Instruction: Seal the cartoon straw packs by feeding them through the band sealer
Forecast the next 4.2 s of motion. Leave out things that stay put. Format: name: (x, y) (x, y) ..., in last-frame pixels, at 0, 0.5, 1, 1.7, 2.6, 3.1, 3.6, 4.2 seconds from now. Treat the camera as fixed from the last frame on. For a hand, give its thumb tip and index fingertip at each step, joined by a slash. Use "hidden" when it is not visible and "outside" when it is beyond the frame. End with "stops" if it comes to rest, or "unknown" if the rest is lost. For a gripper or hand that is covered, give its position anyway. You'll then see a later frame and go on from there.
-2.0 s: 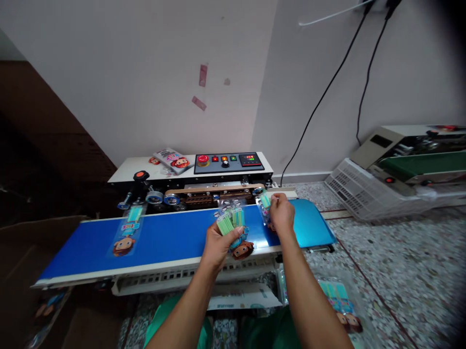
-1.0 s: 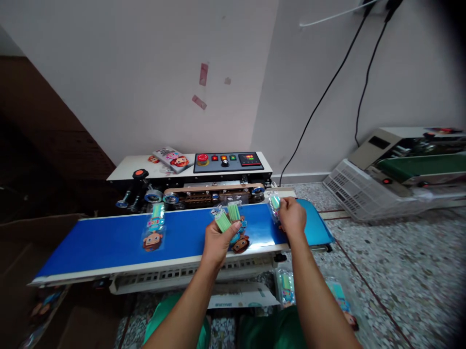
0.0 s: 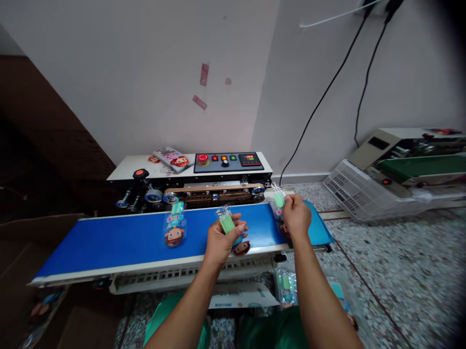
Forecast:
bunch of cartoon straw packs: (233, 232) (232, 232) (275, 216) (242, 216) (242, 216) hidden hidden hidden
cartoon straw pack: (280, 211) (244, 217) (244, 217) (244, 217) hidden hidden hidden hidden
left hand: (244, 226)/(239, 216) (238, 220)/(239, 215) (238, 219)/(237, 205) (246, 227)/(249, 218) (349, 324)/(338, 304) (349, 321)/(341, 307) (351, 321)/(346, 312) (350, 320)/(344, 312)
right hand: (289, 197)/(287, 198) (258, 201)/(253, 204) (279, 204)/(275, 207) (291, 196)/(286, 198) outside outside outside outside

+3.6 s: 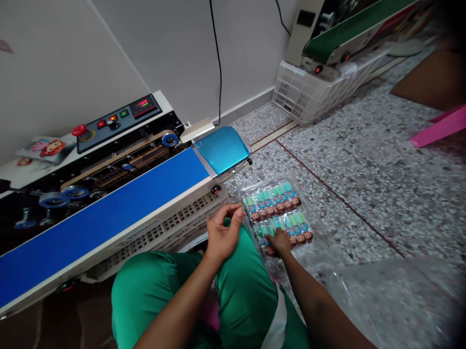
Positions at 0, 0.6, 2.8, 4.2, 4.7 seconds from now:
bunch of cartoon straw packs: (270, 236) (266, 235) (115, 180) (131, 186) (138, 186)
cartoon straw pack: hidden hidden (140, 156) (93, 205) (93, 205)
cartoon straw pack: hidden hidden hidden (169, 150) (166, 159)
left hand: (241, 212)/(243, 207) (239, 212)/(241, 208) (123, 183)/(130, 176) (136, 184)/(141, 180) (139, 185)/(141, 177)
right hand: (267, 234)/(276, 231) (262, 239)/(266, 234) (145, 148)/(149, 148) (185, 132)/(190, 137) (174, 143)/(180, 145)

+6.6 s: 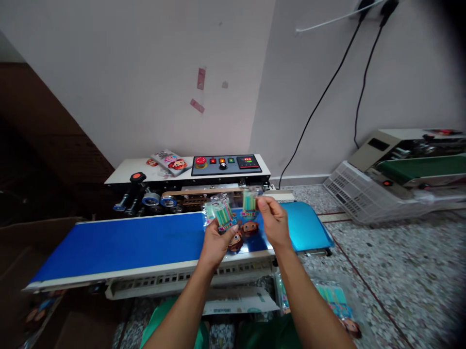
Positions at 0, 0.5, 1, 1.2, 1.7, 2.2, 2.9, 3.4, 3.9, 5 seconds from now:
bunch of cartoon straw packs: (226, 222) (231, 226) (234, 225) (227, 223) (237, 229) (235, 228) (265, 211) (227, 228) (227, 228) hidden
cartoon straw pack: (250, 212) (275, 209) (235, 216) (216, 219) (158, 229) (158, 229) hidden hidden hidden hidden
cartoon straw pack: hidden hidden hidden (242, 212) (274, 210) (233, 217) (145, 231) (145, 231) hidden hidden
left hand: (239, 225)/(234, 217) (241, 227)/(233, 218) (242, 227)/(237, 219) (241, 226)/(239, 220) (251, 234)/(245, 228) (251, 234)/(244, 221) (251, 235)/(251, 229) (284, 266)/(283, 256) (348, 345)/(347, 327) (354, 338)/(356, 331)
right hand: (261, 201)/(255, 203) (285, 201)/(284, 205) (252, 205)/(245, 203) (252, 205)/(246, 205) (281, 201)/(281, 201) (245, 214)/(239, 216) (272, 201)/(272, 203) (344, 245)/(336, 238) unknown

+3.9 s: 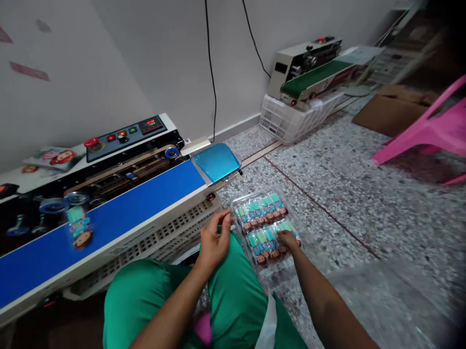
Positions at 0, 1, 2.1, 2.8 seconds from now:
left hand: (230, 221)/(231, 213) (240, 216)/(242, 213) stops

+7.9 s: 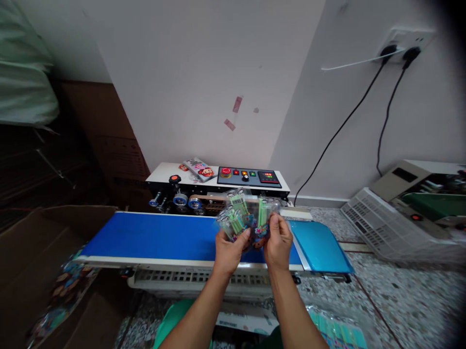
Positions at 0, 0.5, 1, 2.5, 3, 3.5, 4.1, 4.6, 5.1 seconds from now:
bunch of cartoon straw packs: (236, 219) (230, 217) (230, 215) (234, 220) (237, 221) (244, 226) (245, 230) (238, 226) (234, 226)
cartoon straw pack: (264, 219) (256, 216) (279, 216) hidden (180, 225) (180, 225) hidden hidden hidden
cartoon straw pack: hidden hidden (249, 214) (283, 217) (289, 224) (251, 224) (186, 224) (186, 224) hidden
cartoon straw pack: hidden hidden hidden hidden hidden (252, 214) (271, 219) (277, 220) (292, 221)
left hand: (251, 230)/(245, 224) (243, 227)/(237, 221) (240, 226)/(235, 221) (249, 231)/(243, 226) (250, 234)/(246, 229) (258, 237)/(253, 229) (260, 238)/(255, 231) (252, 233)/(248, 227) (248, 231)/(244, 225)
right hand: (273, 219)/(266, 216) (273, 214)/(266, 207) (293, 215)/(285, 209) (298, 217)/(290, 212) (296, 219)/(294, 220) (268, 218)/(262, 214) (287, 217)/(279, 214) (289, 220)/(283, 215) (306, 219)/(298, 216)

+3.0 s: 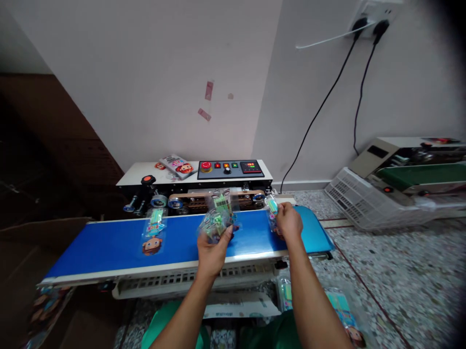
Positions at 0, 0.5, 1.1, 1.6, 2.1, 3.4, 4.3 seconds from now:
bunch of cartoon straw packs: (218, 217) (225, 222) (226, 225) (219, 222) (214, 223) (222, 226) (225, 226)
cartoon straw pack: (273, 212) (234, 218) (161, 229) (161, 229) hidden hidden hidden
cartoon straw pack: hidden (233, 208) (251, 211) (257, 212) (272, 210) (195, 226) (195, 226)
cartoon straw pack: hidden hidden hidden (237, 214) (235, 217) (280, 211) hidden
left hand: (231, 229)/(228, 224) (239, 231)/(235, 223) (241, 232)/(238, 225) (233, 228)/(230, 222) (229, 226)/(225, 220) (236, 230)/(227, 224) (238, 231)/(231, 221)
right hand: (279, 206)/(278, 208) (246, 211)/(241, 207) (266, 208)/(259, 205) (268, 209)/(262, 205) (286, 206)/(279, 204) (286, 202)/(282, 205) (241, 220)/(236, 223)

